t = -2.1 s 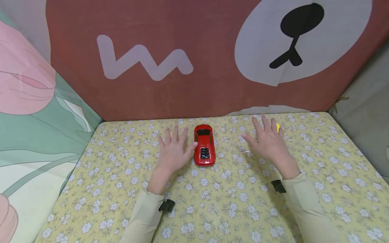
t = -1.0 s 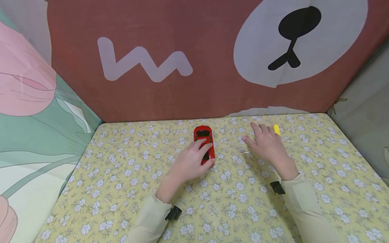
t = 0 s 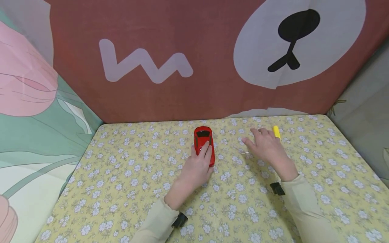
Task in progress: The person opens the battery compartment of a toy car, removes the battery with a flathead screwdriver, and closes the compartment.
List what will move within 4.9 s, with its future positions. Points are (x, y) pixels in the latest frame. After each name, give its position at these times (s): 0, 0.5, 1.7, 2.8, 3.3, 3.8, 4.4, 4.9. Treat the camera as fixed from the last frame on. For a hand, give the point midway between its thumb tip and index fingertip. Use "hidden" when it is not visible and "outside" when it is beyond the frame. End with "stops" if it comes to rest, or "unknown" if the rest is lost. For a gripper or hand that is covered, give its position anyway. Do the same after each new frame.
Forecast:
red toy car: (204, 144) (204, 145) (215, 154) (214, 158) (215, 158) (216, 142) (220, 129) (221, 128)
left hand: (214, 157) (217, 159) (208, 166) (207, 161) (209, 159) (202, 135) (202, 119) (203, 117)
right hand: (249, 134) (249, 136) (237, 147) (224, 156) (225, 154) (231, 133) (238, 117) (237, 118)

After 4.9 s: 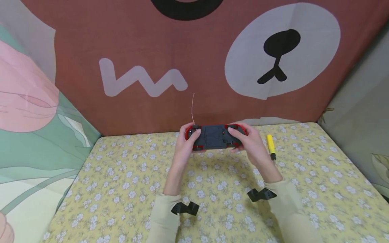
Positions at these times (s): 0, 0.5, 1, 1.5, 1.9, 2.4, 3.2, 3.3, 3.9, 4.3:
left hand: (199, 127) (201, 127) (202, 129) (204, 130) (208, 131) (205, 130) stops
right hand: (231, 127) (233, 127) (233, 128) (234, 130) (235, 131) (238, 129) (235, 136) (233, 138) (229, 143) (230, 143)

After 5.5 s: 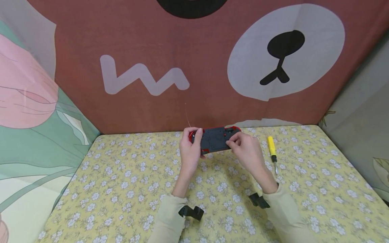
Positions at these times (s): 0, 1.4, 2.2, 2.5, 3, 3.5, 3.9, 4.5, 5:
right hand: (230, 144) (229, 145) (229, 143) (229, 140) (228, 136) stops

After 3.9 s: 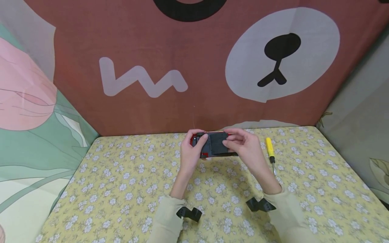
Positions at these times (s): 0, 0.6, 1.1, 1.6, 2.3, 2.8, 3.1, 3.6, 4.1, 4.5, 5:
black battery cover: (219, 143) (219, 143) (221, 143) (223, 143) (229, 140) (232, 140) (234, 139) (237, 138) (239, 138) stops
left hand: (208, 134) (207, 134) (206, 134) (205, 133) (201, 132) stops
right hand: (225, 136) (226, 136) (228, 135) (230, 134) (237, 131) (241, 131) (243, 130) (246, 129) stops

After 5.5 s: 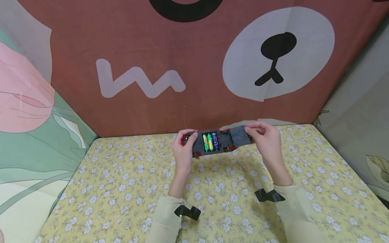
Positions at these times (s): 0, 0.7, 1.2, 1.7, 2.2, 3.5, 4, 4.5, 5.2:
black battery cover: (240, 136) (241, 137) (240, 136) (242, 136) (243, 136) (246, 133) (245, 132) (244, 132) (247, 133)
right hand: (247, 127) (248, 127) (247, 126) (249, 126) (251, 126) (255, 124) stops

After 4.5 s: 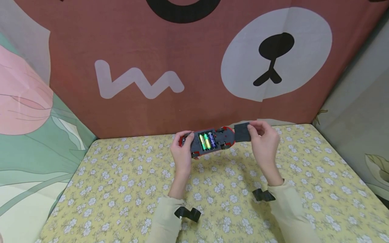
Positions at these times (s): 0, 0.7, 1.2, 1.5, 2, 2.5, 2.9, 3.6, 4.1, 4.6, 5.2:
black battery cover: (243, 132) (246, 133) (246, 137) (245, 138) (245, 140) (245, 145) (244, 147) (245, 151) stops
right hand: (252, 124) (255, 125) (254, 129) (254, 131) (254, 133) (252, 137) (251, 139) (252, 144) (251, 147) (252, 151) (263, 142)

